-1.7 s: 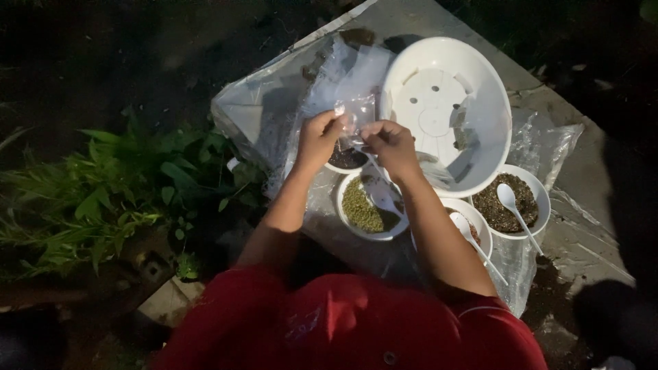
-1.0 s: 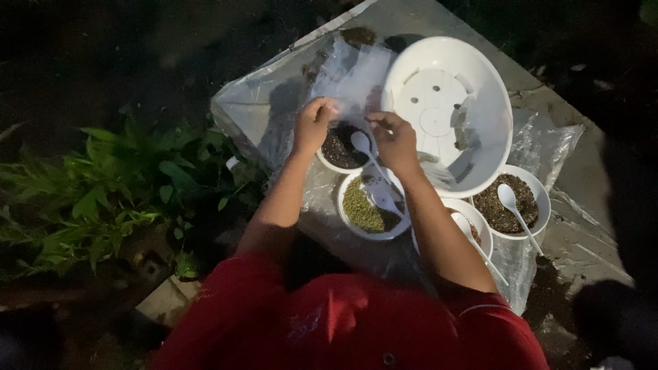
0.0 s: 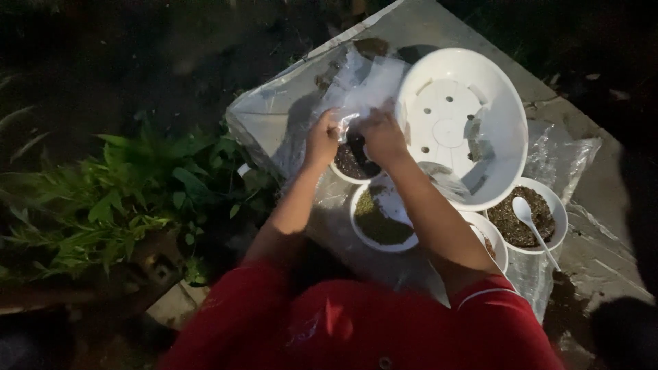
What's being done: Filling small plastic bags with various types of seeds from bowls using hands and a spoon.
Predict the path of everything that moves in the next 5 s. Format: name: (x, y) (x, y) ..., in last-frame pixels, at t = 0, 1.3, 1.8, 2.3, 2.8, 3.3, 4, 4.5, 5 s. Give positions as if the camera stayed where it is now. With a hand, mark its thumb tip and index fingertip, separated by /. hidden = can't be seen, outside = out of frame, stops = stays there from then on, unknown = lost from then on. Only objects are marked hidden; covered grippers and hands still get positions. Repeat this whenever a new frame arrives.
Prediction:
small clear plastic bag: hidden (372, 115) (364, 137) (363, 138) (365, 146) (366, 148) (348, 136) (376, 155) (351, 145)
left hand: (335, 130)/(336, 110) (364, 110)/(367, 104) (359, 128)/(357, 130) (363, 138)/(362, 143) (367, 151)/(360, 164) (368, 156)/(374, 122) (363, 147)/(347, 120) (387, 163)/(383, 135) (364, 149)/(350, 129)
right hand: (368, 138)/(361, 130) (381, 109)/(376, 104) (364, 135)/(361, 126) (367, 138)/(371, 134) (375, 136)/(369, 131) (378, 151)/(368, 147) (413, 153)/(409, 144) (526, 186)/(521, 179) (386, 173)/(380, 172)

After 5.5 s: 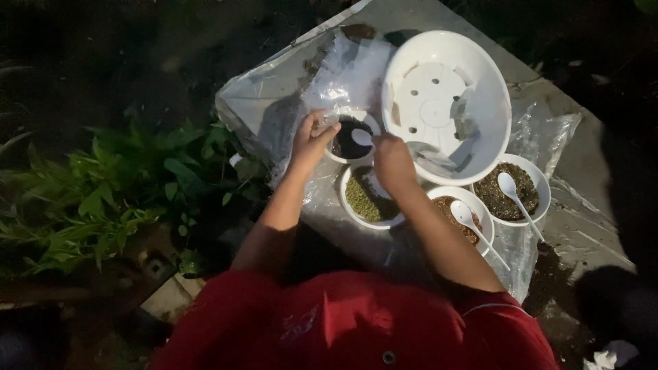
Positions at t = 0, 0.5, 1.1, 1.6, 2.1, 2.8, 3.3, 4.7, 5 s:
small clear plastic bag: (326, 124) (330, 124) (332, 126) (334, 134) (347, 136) (350, 132) (345, 126) (361, 121) (359, 123)
white plastic spoon: (367, 141) (363, 146) (359, 149) (365, 139) (367, 134) (366, 130) (367, 119) hidden hidden
left hand: (343, 125)/(328, 112) (346, 125)/(330, 112) (347, 129)/(328, 115) (344, 146)/(333, 116) (350, 145)/(347, 114) (350, 148)/(351, 109) (351, 134)/(340, 105) (360, 131)/(359, 113) (347, 122)/(352, 108)
right hand: (384, 155)/(376, 151) (374, 160)/(366, 154) (374, 153)/(365, 148) (382, 151)/(372, 141) (385, 144)/(375, 135) (381, 142)/(368, 133) (387, 133)/(377, 123) (369, 128)/(368, 132) (365, 123)/(365, 123)

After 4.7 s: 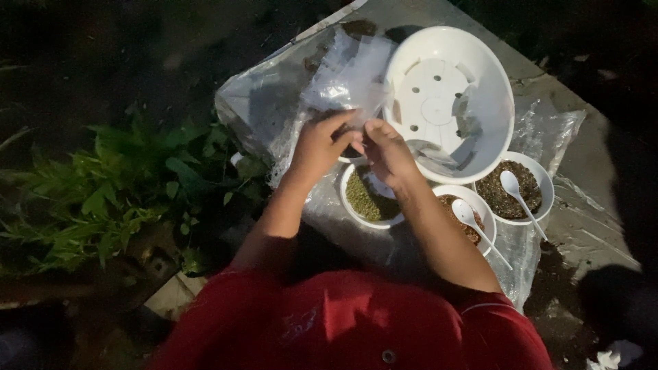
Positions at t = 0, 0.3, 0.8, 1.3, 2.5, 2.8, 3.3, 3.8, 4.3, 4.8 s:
small clear plastic bag: (360, 119) (358, 121) (354, 131) (355, 135) (346, 87) (342, 93) (345, 94) hidden hidden hidden
small clear plastic bag: hidden hidden hidden hidden hidden hidden hidden hidden (377, 58) (380, 77)
left hand: (359, 129)/(358, 111) (346, 120)/(351, 106) (358, 131)/(347, 124) (354, 132)/(352, 129) (329, 86)/(329, 62) (327, 90)/(326, 74) (333, 100)/(330, 77) (331, 119)/(325, 88) (336, 119)/(328, 91) (341, 117)/(329, 98)
right hand: (368, 126)/(368, 130) (365, 121)/(364, 121) (355, 143)/(356, 140) (357, 130)/(357, 126) (364, 97)/(355, 88) (359, 100)/(352, 94) (358, 116)/(357, 120) (370, 94)/(365, 78) (379, 77)/(374, 72) (378, 74)/(376, 71)

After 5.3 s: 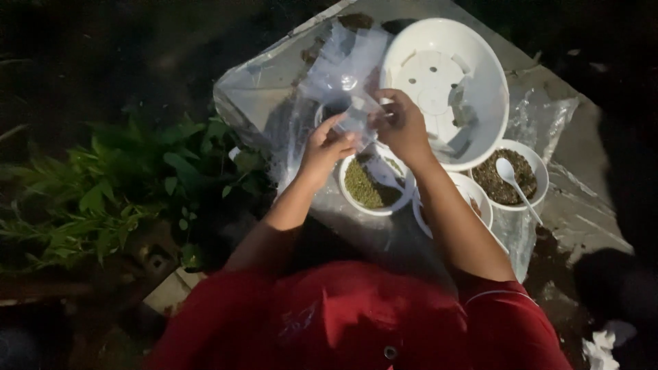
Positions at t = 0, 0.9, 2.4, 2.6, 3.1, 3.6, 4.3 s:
small clear plastic bag: (359, 120) (373, 190) (368, 182) (342, 168) (344, 170) (346, 171) (351, 176)
white plastic spoon: (394, 183) hidden hidden (392, 183) (395, 172) (389, 197) (387, 182)
left hand: (352, 132)/(344, 116) (376, 191)/(370, 189) (375, 200)/(372, 161) (364, 181)/(341, 150) (362, 176)/(344, 161) (366, 176)/(351, 160) (361, 191)/(350, 154)
right hand: (377, 120)/(378, 95) (365, 207)/(364, 190) (378, 189)/(371, 180) (395, 188)/(395, 183) (420, 184)/(425, 185) (400, 208)/(395, 199) (405, 191)/(399, 180)

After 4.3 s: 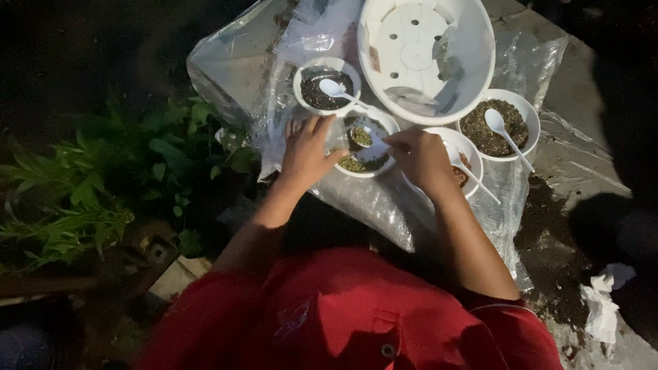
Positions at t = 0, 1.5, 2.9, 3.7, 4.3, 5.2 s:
small clear plastic bag: (336, 137) (346, 124) (356, 125) (357, 132) (359, 144) (356, 143)
white plastic spoon: (374, 140) (370, 157) stops
left hand: (347, 151)/(334, 113) (320, 105)/(361, 89) (359, 135)/(356, 127) (359, 137)/(355, 133) (358, 133)/(360, 142) (350, 135)/(356, 136)
right hand: (393, 148)/(386, 138) (358, 155)/(360, 142) (363, 142)/(369, 137) (364, 143)/(367, 137) (374, 140)/(370, 139) (375, 134)/(369, 136)

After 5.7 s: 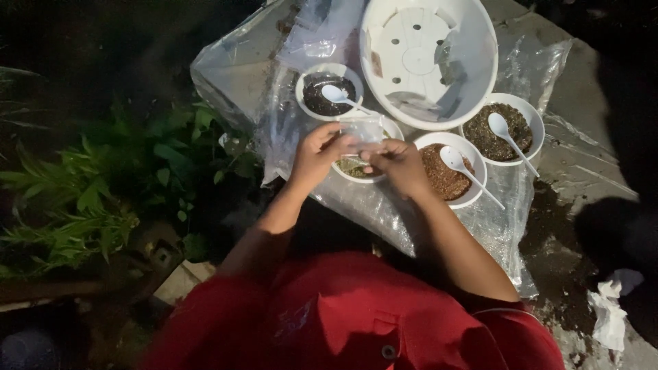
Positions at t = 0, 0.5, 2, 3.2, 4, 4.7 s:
small clear plastic bag: (358, 142) (321, 89) hidden (333, 79) stops
small clear plastic bag: hidden hidden outside (374, 107) (376, 135) (373, 142)
left hand: (350, 134)/(347, 124) (301, 76)/(307, 82) (344, 39)/(337, 9) (368, 130)/(354, 104) (374, 166)/(391, 110) (385, 175)/(385, 114)
right hand: (366, 158)/(362, 150) (363, 167)/(359, 145) (360, 146)/(351, 133) (381, 128)/(384, 121) (383, 140)/(384, 137) (383, 141)/(379, 136)

